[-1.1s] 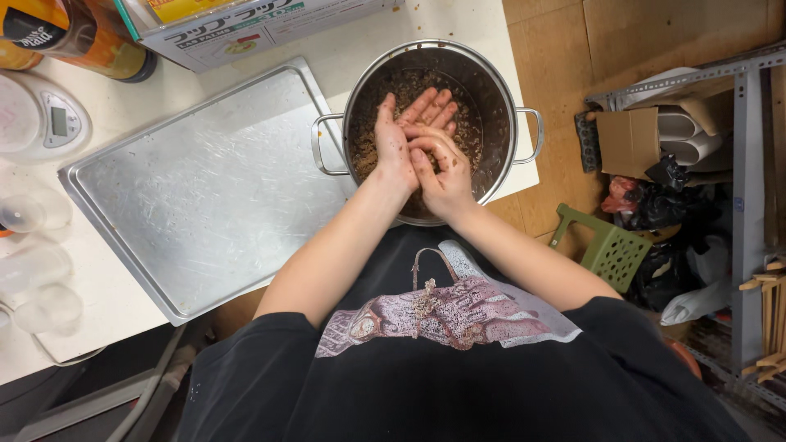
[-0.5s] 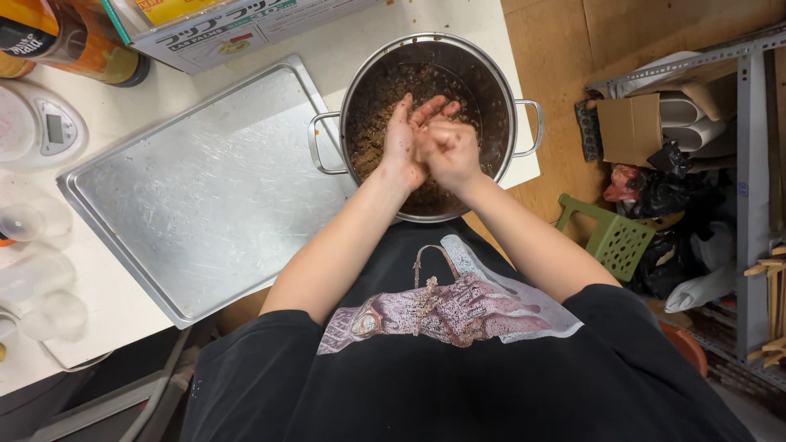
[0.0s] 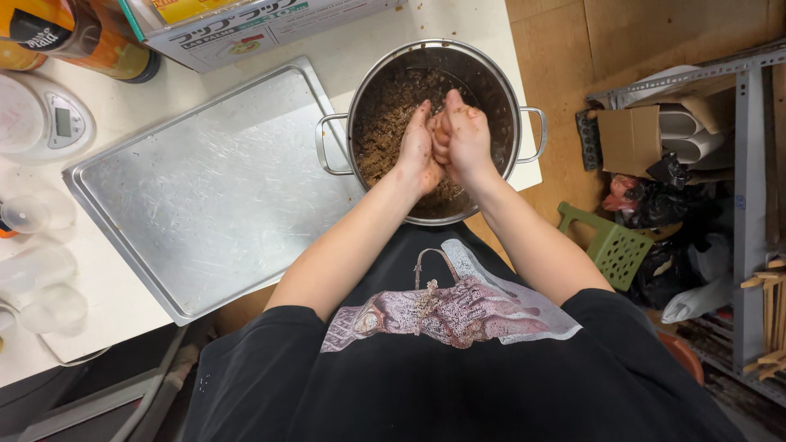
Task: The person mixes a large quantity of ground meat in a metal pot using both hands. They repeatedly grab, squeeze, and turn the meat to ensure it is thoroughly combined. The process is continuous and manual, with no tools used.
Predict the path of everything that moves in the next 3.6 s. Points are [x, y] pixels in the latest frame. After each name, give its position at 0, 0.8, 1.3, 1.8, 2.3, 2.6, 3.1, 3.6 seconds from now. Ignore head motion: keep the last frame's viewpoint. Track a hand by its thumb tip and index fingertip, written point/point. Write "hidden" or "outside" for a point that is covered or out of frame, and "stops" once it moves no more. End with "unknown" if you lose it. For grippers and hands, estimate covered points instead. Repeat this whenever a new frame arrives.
brown ground meat mixture: [411, 130] [406, 136] [413, 144] [428, 147] [422, 152] [414, 157] [412, 139] [393, 144]
left hand: [423, 101]/[460, 108] [411, 86]/[469, 75] [406, 86]/[462, 87] [409, 97]/[412, 91] [375, 132]/[387, 114] [420, 125]/[395, 105] [406, 128]/[388, 132] [401, 144]/[401, 127]
right hand: [457, 93]/[458, 134] [427, 153]/[408, 106] [506, 147]/[461, 78] [504, 100]/[467, 91] [403, 121]/[388, 102] [480, 88]/[435, 96] [411, 135]/[416, 138] [410, 132]/[417, 111]

